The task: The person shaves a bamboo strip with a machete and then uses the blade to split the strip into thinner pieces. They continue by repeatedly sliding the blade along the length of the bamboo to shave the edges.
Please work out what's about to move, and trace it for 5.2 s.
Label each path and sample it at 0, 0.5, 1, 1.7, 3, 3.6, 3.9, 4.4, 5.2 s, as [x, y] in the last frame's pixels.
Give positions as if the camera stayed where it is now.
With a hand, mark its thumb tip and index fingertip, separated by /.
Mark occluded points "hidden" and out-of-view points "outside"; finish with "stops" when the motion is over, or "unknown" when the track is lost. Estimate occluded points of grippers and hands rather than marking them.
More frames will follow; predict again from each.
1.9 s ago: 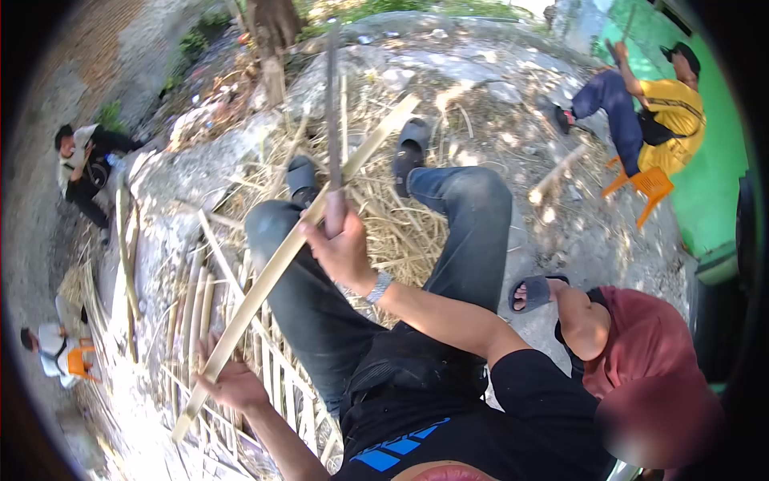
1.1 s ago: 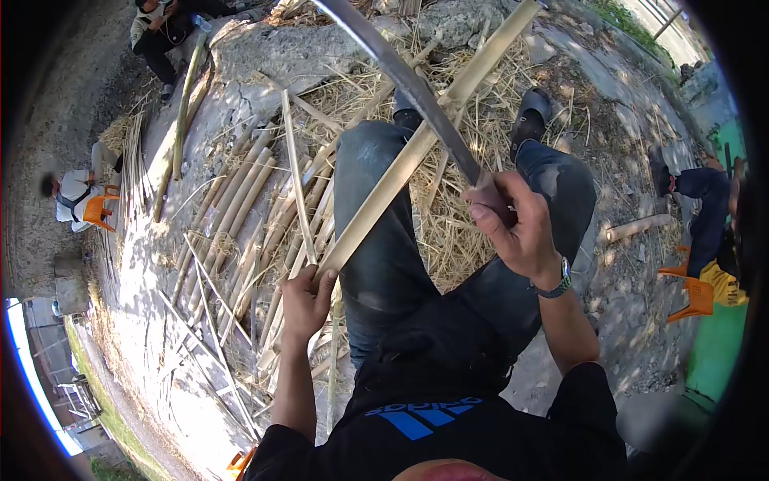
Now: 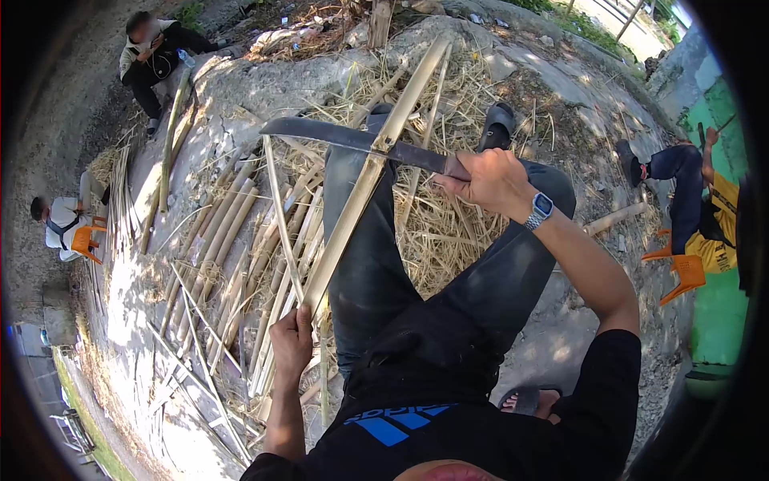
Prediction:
machete with wooden handle: [373, 144] [363, 123] [341, 211] [350, 153] [484, 55] [402, 112] [406, 120] [428, 109] [431, 131]
long flat bamboo strip: [367, 183] [351, 176] [348, 180] [319, 168] [314, 169] [365, 186] [359, 199] [379, 193] [407, 172]
left hand: [303, 301]/[305, 326] [297, 294]/[299, 320] [299, 300]/[303, 328] [278, 311]/[283, 340] [277, 291]/[290, 328] [316, 303]/[298, 301] [286, 348]/[267, 348] [283, 319]/[276, 322] [286, 301]/[279, 310]
right hand: [440, 180]/[471, 175] [420, 167]/[442, 165] [407, 228]/[438, 213] [410, 188]/[441, 178] [500, 106]/[493, 131] [454, 155]/[452, 181] [457, 160]/[452, 184] [468, 162]/[470, 190] [472, 194]/[478, 214]

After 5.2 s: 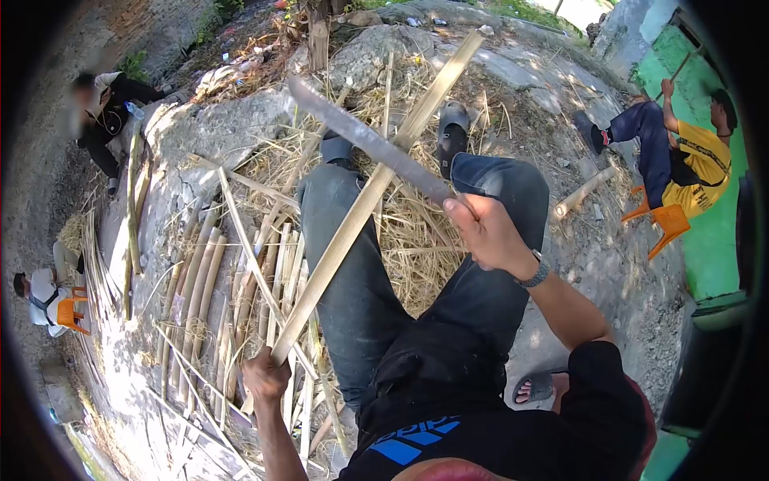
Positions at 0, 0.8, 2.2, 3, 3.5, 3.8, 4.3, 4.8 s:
machete with wooden handle: [387, 153] [379, 163] [379, 154] [391, 138] [446, 49] outside outside [282, 212]
long flat bamboo strip: [370, 195] [359, 200] [354, 203] [340, 195] [227, 141] [170, 86] [408, 124] [228, 164]
left hand: [277, 350]/[272, 361] [292, 348]/[284, 354] [298, 330]/[290, 334] [306, 323]/[297, 325] [268, 273]/[268, 304] [213, 131]/[248, 125] [214, 156]/[180, 136] [159, 168]/[128, 133]
right hand: [442, 210]/[451, 228] [427, 213]/[440, 234] [427, 189]/[429, 222] [411, 189]/[419, 221] [409, 128]/[425, 139] [270, 91]/[308, 87] [370, 53]/[384, 35] [419, 151]/[409, 139]

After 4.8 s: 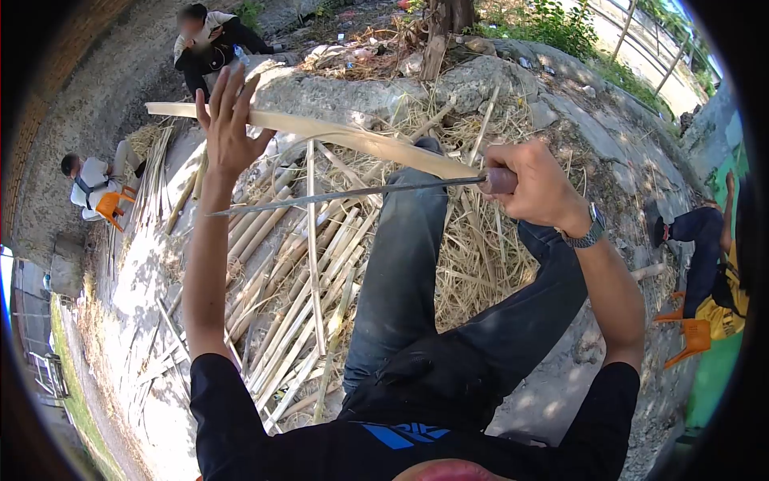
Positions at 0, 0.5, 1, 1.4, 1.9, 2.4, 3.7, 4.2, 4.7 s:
machete with wooden handle: [373, 190] [402, 148] [363, 261] [350, 318] [437, 178] [429, 182] [383, 235] [451, 136] [379, 239]
long flat bamboo strip: [342, 135] [393, 190] [419, 201] [424, 210] [428, 217] [411, 219] [387, 201] [358, 202] [373, 221]
left hand: [272, 114]/[257, 74] [326, 244]/[299, 240] [362, 269]/[367, 269] [364, 281]/[361, 278] [353, 291]/[351, 296] [328, 302]/[326, 303] [306, 317]/[308, 325] [290, 329]/[292, 344] [299, 346]/[304, 358]
right hand: [499, 183]/[495, 170] [521, 169]/[539, 164] [429, 306]/[454, 285] [433, 343]/[454, 317] [478, 245]/[495, 233] [475, 231]/[498, 230] [446, 231]/[475, 231] [451, 215]/[480, 214] [432, 264]/[463, 250]

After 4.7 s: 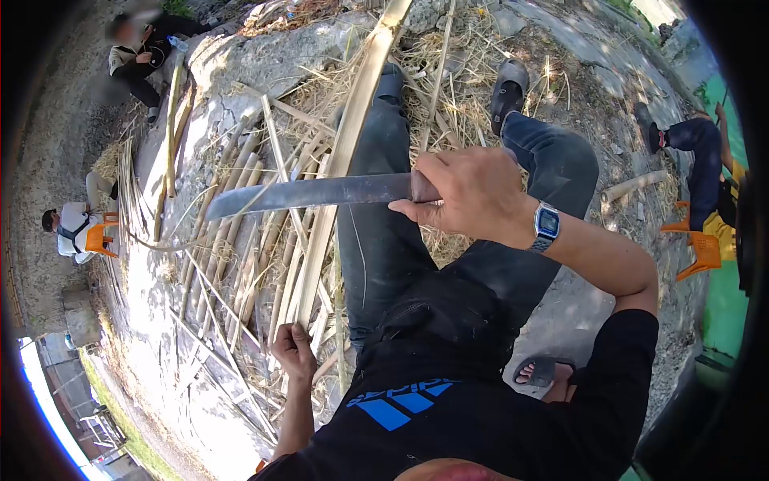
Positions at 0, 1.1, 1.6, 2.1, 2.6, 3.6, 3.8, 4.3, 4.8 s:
machete with wooden handle: [334, 191] [393, 69] [320, 180] [360, 29] [372, 25] [289, 268] [272, 290] [312, 3] [278, 225]
long flat bamboo strip: [339, 166] [372, 196] [331, 145] [295, 135] [319, 138] [305, 114] [301, 117] [275, 128] [291, 117]
left hand: [294, 321]/[304, 329] [308, 295]/[313, 310] [286, 284]/[292, 298] [261, 289]/[273, 304] [281, 278]/[287, 299] [272, 251]/[272, 260] [273, 256]/[275, 268] [253, 265]/[263, 287] [262, 262]/[271, 283]
right hand: [402, 206]/[438, 182] [443, 98]/[477, 107] [399, 195]/[442, 166] [415, 103]/[450, 94] [439, 86]/[468, 108] [367, 236]/[382, 208] [358, 230]/[372, 217] [444, 54]/[449, 52] [388, 197]/[403, 176]

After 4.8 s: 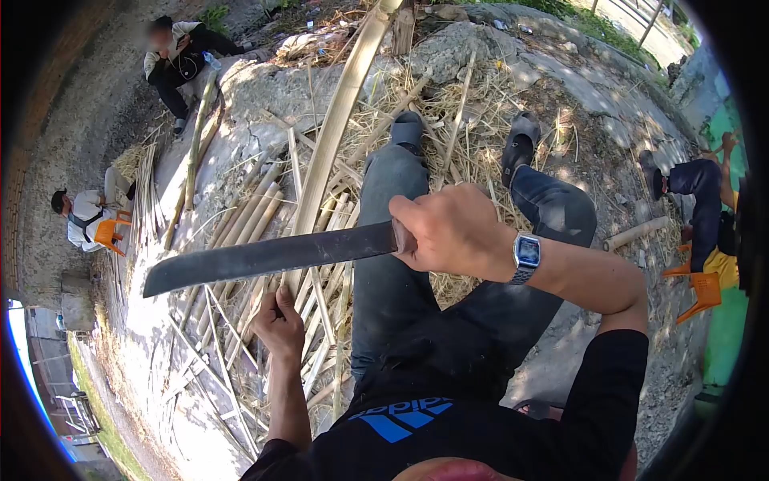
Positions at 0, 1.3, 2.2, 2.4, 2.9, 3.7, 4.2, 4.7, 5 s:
machete with wooden handle: [306, 250] [440, 38] [412, 144] [443, 80] [522, 73] [346, 253] [354, 220] [348, 214] [342, 276]
long flat bamboo strip: [322, 156] [285, 151] [299, 189] [322, 197] [315, 175] [379, 198] [369, 208] [365, 224] [394, 226]
left hand: [281, 284]/[286, 304] [264, 285]/[271, 297] [254, 278]/[254, 285] [252, 286]/[250, 292] [272, 275]/[276, 284] [353, 260]/[359, 280] [363, 282]/[359, 270] [335, 328]/[340, 345] [363, 291]/[368, 310]
right hand: [403, 237]/[418, 220] [485, 114]/[500, 118] [483, 182]/[523, 189] [494, 120]/[522, 132] [527, 112]/[533, 133] [402, 278]/[431, 264] [410, 246]/[439, 236] [407, 252]/[439, 243] [400, 293]/[430, 273]

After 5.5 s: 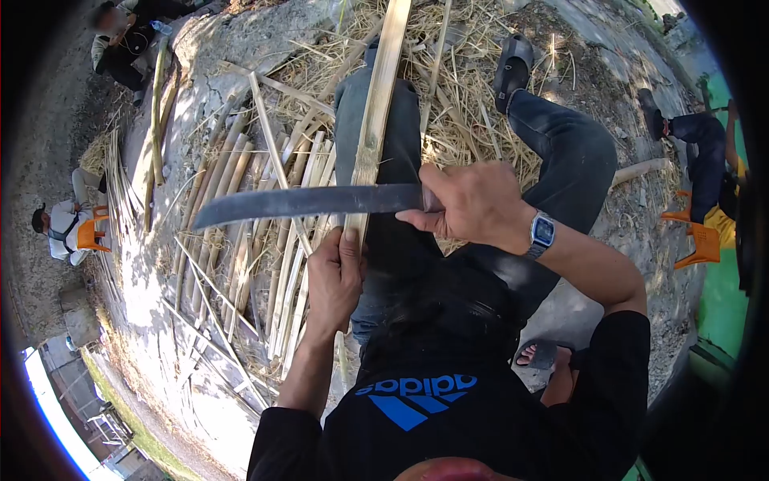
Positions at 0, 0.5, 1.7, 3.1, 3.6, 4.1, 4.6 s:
machete with wooden handle: [336, 200] [438, 18] [349, 166] [349, 182] [360, 78] [354, 147] [364, 176]
long flat bamboo strip: [368, 154] [370, 163] [373, 151] [357, 168] [359, 162] [383, 132] [376, 136]
left hand: [352, 220]/[363, 249] [347, 248]/[356, 274] [339, 239]/[342, 262] [332, 241]/[342, 270] [332, 251]/[339, 280] [329, 261]/[334, 289] [312, 278]/[316, 303]
right hand: [406, 213]/[445, 191] [451, 77]/[488, 80] [430, 217]/[463, 204] [430, 201]/[469, 178] [436, 133]/[476, 126] [435, 178]/[475, 162] [447, 193]/[483, 168]

